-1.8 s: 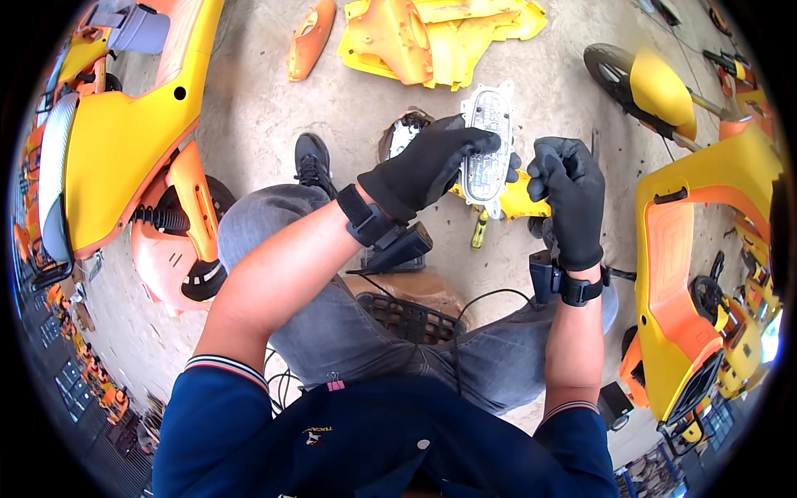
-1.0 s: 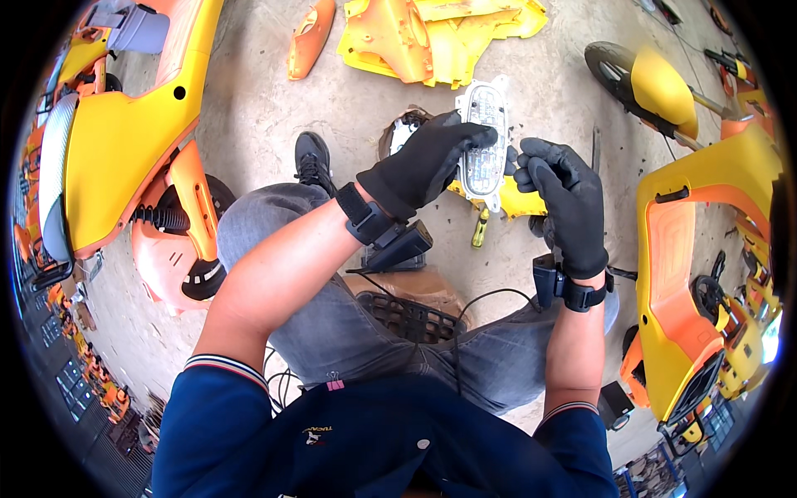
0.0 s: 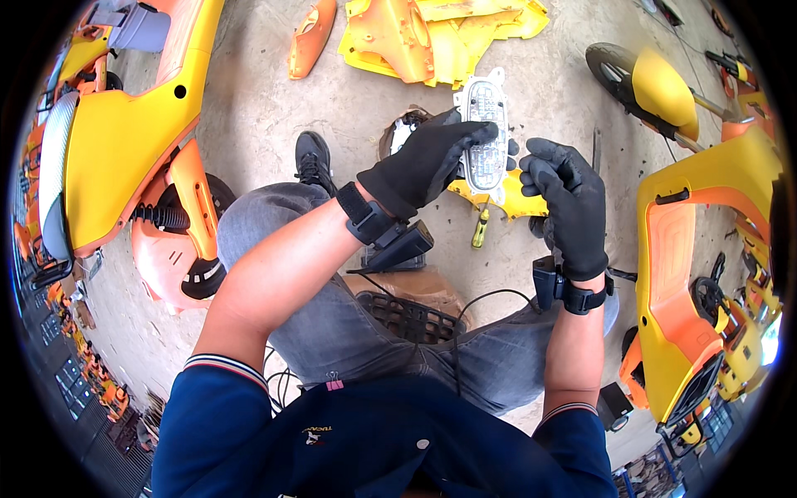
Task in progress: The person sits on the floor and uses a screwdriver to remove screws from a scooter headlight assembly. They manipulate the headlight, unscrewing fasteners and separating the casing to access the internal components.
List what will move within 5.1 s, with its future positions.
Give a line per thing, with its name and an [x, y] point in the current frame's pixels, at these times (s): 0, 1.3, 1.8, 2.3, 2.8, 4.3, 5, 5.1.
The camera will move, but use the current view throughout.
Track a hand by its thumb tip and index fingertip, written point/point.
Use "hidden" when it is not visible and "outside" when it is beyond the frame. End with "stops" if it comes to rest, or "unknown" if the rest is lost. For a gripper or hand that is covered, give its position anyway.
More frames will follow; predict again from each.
oval clear LED headlight assembly: [484, 136] [488, 134] [488, 135] [488, 135] [488, 134] [488, 134] [469, 128] [464, 131]
left hand: [487, 127]/[502, 124] [492, 126]/[506, 125] [494, 128]/[507, 125] [495, 125]/[507, 127] [491, 127]/[506, 128] [494, 126]/[509, 125] [469, 119]/[487, 119] [455, 124]/[477, 121]
right hand: [540, 170]/[532, 149] [540, 171]/[530, 155] [541, 169]/[533, 153] [544, 169]/[539, 152] [535, 175]/[527, 155] [539, 172]/[534, 160] [499, 191]/[498, 196] [497, 187]/[494, 192]

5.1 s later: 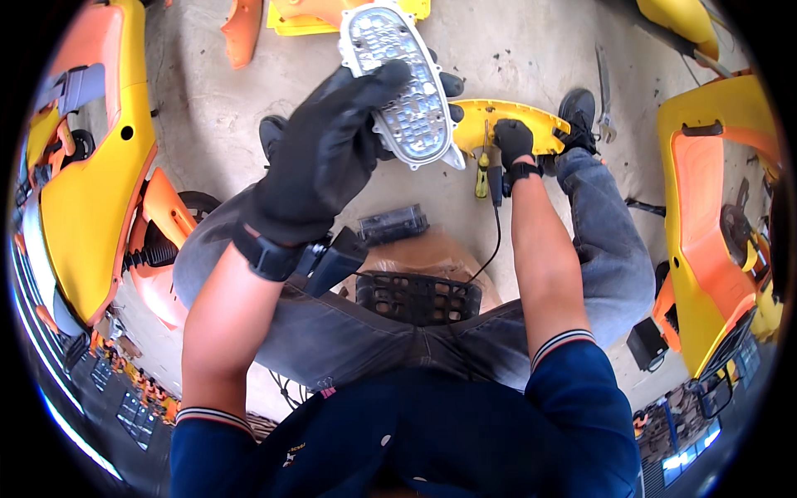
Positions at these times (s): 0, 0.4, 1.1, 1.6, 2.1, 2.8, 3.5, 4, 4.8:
oval clear LED headlight assembly: [398, 85] [389, 92] [398, 97] [399, 100] [400, 98] [409, 94] [421, 77] [428, 74] [434, 74]
left hand: [378, 81]/[419, 64] [358, 74]/[395, 68] [358, 72]/[397, 66] [347, 77]/[388, 72] [374, 73]/[409, 72] [377, 87]/[409, 76] [428, 87]/[445, 51] [438, 87]/[457, 52] [448, 95]/[469, 60]
right hand: [497, 124]/[494, 130] [510, 120]/[512, 115] [490, 126]/[494, 123] [482, 121]/[485, 117] [478, 115]/[488, 116] [509, 120]/[513, 124] [503, 145]/[488, 123] [484, 135]/[488, 126] [482, 131]/[492, 127]

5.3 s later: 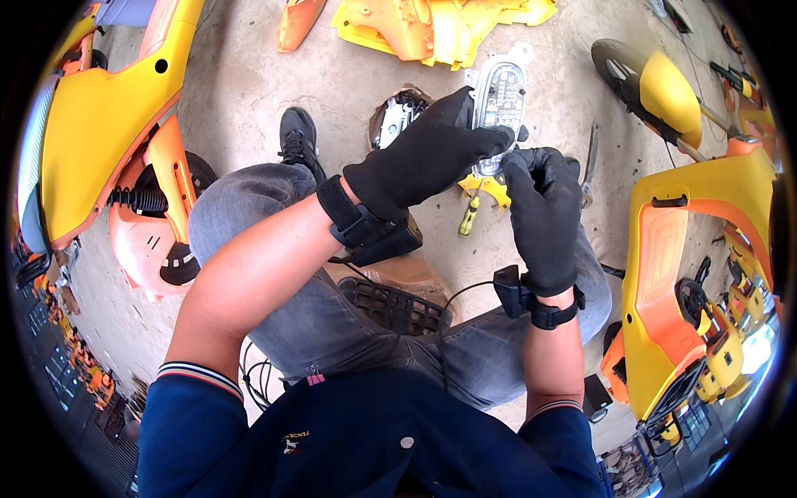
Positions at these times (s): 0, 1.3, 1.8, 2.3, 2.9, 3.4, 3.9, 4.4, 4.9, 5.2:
right hand: [513, 164]/[510, 170] [516, 169]/[513, 171] [522, 167]/[512, 163] [519, 170]/[513, 168] [515, 166]/[519, 171] [518, 166]/[521, 172] [519, 163]/[520, 169] [525, 163]/[521, 162] [532, 165]/[530, 149] [533, 166]/[525, 150]

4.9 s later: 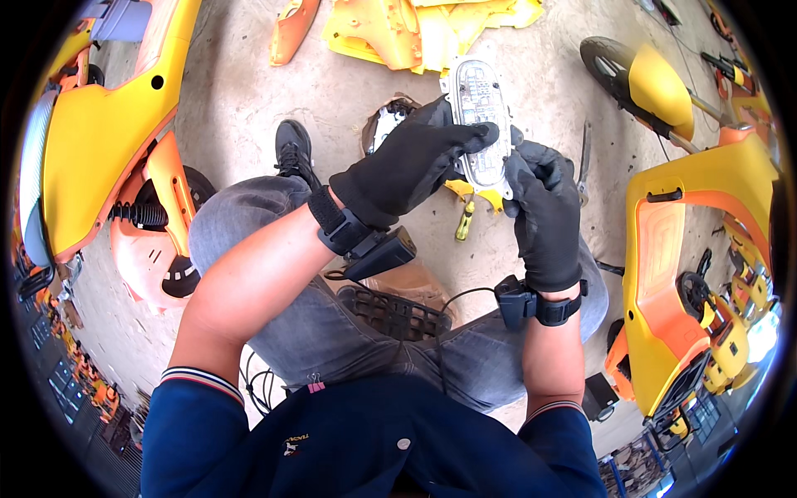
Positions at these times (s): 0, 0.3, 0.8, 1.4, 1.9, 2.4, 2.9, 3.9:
oval clear LED headlight assembly: [479, 123] [482, 125] [479, 121] [458, 108] [441, 107] [437, 113] stops
left hand: [487, 131]/[501, 111] [486, 130]/[503, 113] [487, 123]/[505, 107] [459, 102]/[482, 92] [434, 93]/[453, 87] [432, 109]/[443, 95] [436, 94]/[454, 90] [434, 104]/[447, 94]
right hand: [519, 168]/[517, 152] [520, 168]/[512, 153] [567, 151]/[540, 139] [488, 176]/[490, 178] [472, 168]/[478, 170] [472, 166]/[479, 170] [480, 173]/[484, 171] [481, 168]/[485, 173]

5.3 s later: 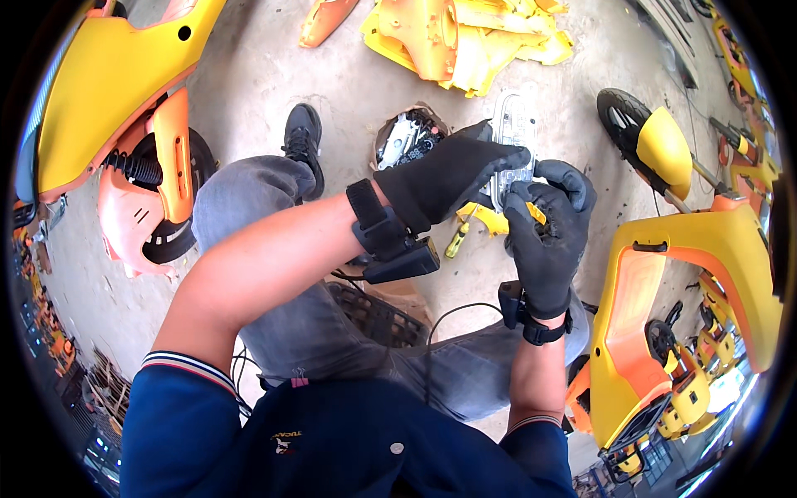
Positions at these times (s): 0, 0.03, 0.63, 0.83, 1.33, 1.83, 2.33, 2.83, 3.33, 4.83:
oval clear LED headlight assembly: [514, 153] [515, 154] [522, 152] [526, 149] [530, 150] [533, 151] [530, 150] [530, 153] [525, 159] [516, 131]
left hand: [503, 192]/[531, 160] [503, 193]/[531, 161] [516, 174]/[535, 162] [525, 163]/[540, 155] [526, 168]/[543, 157] [522, 173]/[539, 159] [531, 168]/[535, 166] [529, 170]/[536, 165] [527, 167]/[539, 155] [514, 135]/[529, 127]
right hand: [512, 204]/[523, 192] [513, 205]/[524, 193] [511, 203]/[520, 192] [513, 204]/[522, 195] [524, 203]/[529, 187] [527, 202]/[538, 175] [522, 206]/[529, 193] [517, 202]/[537, 183] [518, 201]/[534, 164] [456, 239]/[461, 229]

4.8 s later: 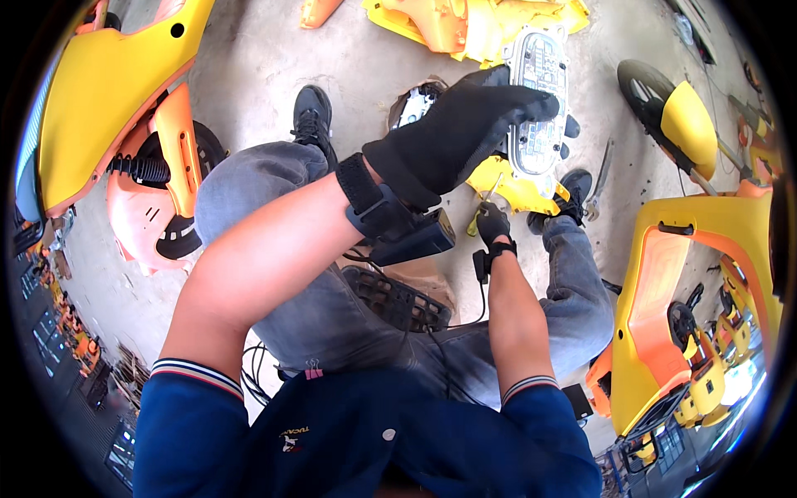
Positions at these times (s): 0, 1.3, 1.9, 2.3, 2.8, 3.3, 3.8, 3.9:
oval clear LED headlight assembly: [538, 103] [525, 107] [527, 122] [531, 127] [516, 120] [510, 113] [502, 109] [500, 109]
yellow-handled screwdriver: [481, 213] [483, 198] [518, 223] [591, 280] [677, 150] [699, 132] [659, 180] [659, 177]
left hand: [536, 108]/[551, 99] [525, 106]/[545, 103] [528, 122]/[544, 115] [543, 110]/[562, 121] [527, 102]/[542, 108] [527, 97]/[537, 98] [520, 101]/[530, 97] [522, 104]/[531, 98]
right hand: [478, 217]/[483, 206] [479, 203]/[485, 190] [496, 216]/[505, 208] [568, 234]/[575, 218] [678, 192]/[689, 159] [735, 211]/[756, 181] [714, 250]/[743, 217] [712, 246]/[741, 214]

